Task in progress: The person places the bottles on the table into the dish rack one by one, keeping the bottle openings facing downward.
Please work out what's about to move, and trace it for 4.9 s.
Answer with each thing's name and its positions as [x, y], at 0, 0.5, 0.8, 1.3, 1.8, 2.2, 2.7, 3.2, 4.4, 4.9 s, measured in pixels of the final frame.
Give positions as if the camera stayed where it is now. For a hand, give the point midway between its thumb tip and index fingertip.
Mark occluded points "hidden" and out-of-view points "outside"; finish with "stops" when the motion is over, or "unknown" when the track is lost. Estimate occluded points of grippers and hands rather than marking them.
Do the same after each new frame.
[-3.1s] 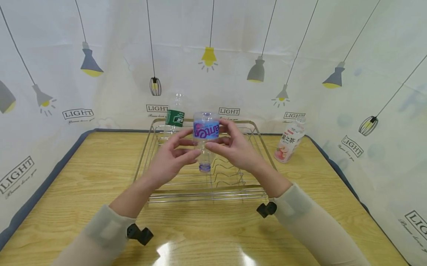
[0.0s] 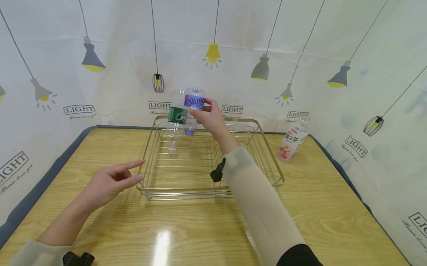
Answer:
small clear bottle with purple and blue label: [193, 109] [195, 121] [193, 124] [189, 126] [185, 129] stops
right hand: [197, 105] [198, 116] [196, 119] [194, 123] [191, 125] [190, 124] [191, 125] [191, 125] [202, 100] [216, 113]

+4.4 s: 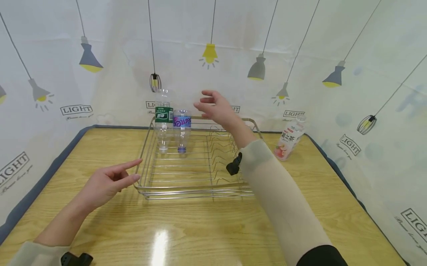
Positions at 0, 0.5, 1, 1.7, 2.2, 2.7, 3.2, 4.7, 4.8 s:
pink and white peach tea bottle: [290, 138] [290, 138] [290, 138] [290, 138] [290, 138] [290, 139] [290, 139] [278, 120] [273, 121]
right hand: [199, 100] [213, 113] [240, 129] [296, 130] [301, 133] [290, 135] [288, 136] [276, 119] [272, 120]

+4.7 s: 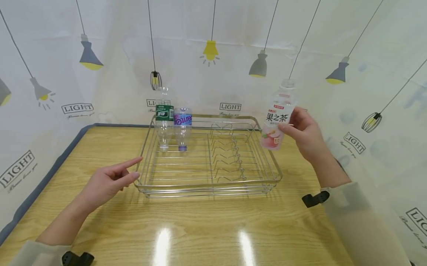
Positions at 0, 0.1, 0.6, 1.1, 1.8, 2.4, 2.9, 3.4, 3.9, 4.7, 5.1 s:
pink and white peach tea bottle: [279, 117] [274, 119] [249, 127] [235, 131] [221, 134] [213, 138] [203, 134] [199, 133] [201, 133] [203, 138] [207, 138]
left hand: [144, 164] [144, 164] [144, 164] [144, 161] [195, 133] [209, 128] [195, 126] [188, 127] [187, 128] [186, 137] [192, 145]
right hand: [277, 117] [274, 118] [251, 126] [238, 129] [226, 132] [218, 136] [220, 139] [221, 140] [222, 141] [227, 135] [228, 125]

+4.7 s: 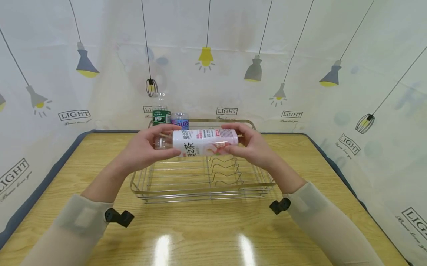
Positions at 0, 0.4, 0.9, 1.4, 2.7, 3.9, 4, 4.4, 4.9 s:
pink and white peach tea bottle: [199, 141] [203, 142] [205, 145] [206, 137] [203, 135] [209, 127] [209, 127] [211, 126] [208, 119]
left hand: [182, 141] [189, 148] [192, 154] [192, 150] [200, 152] [165, 154] [158, 156] [140, 163] [141, 172]
right hand: [223, 138] [224, 129] [223, 126] [221, 127] [210, 128] [215, 123] [216, 122] [217, 121] [214, 113]

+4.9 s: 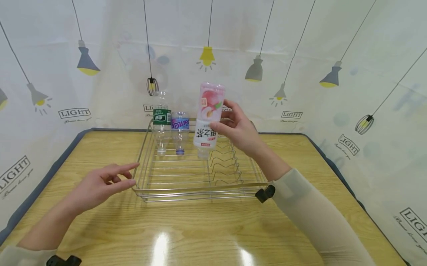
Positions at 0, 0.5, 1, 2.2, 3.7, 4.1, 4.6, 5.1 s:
pink and white peach tea bottle: [209, 118] [200, 103] [191, 97] [198, 111] [198, 123] stops
right hand: [215, 113] [206, 98] [198, 93] [203, 107] [203, 119] [203, 119] [203, 120] [206, 115]

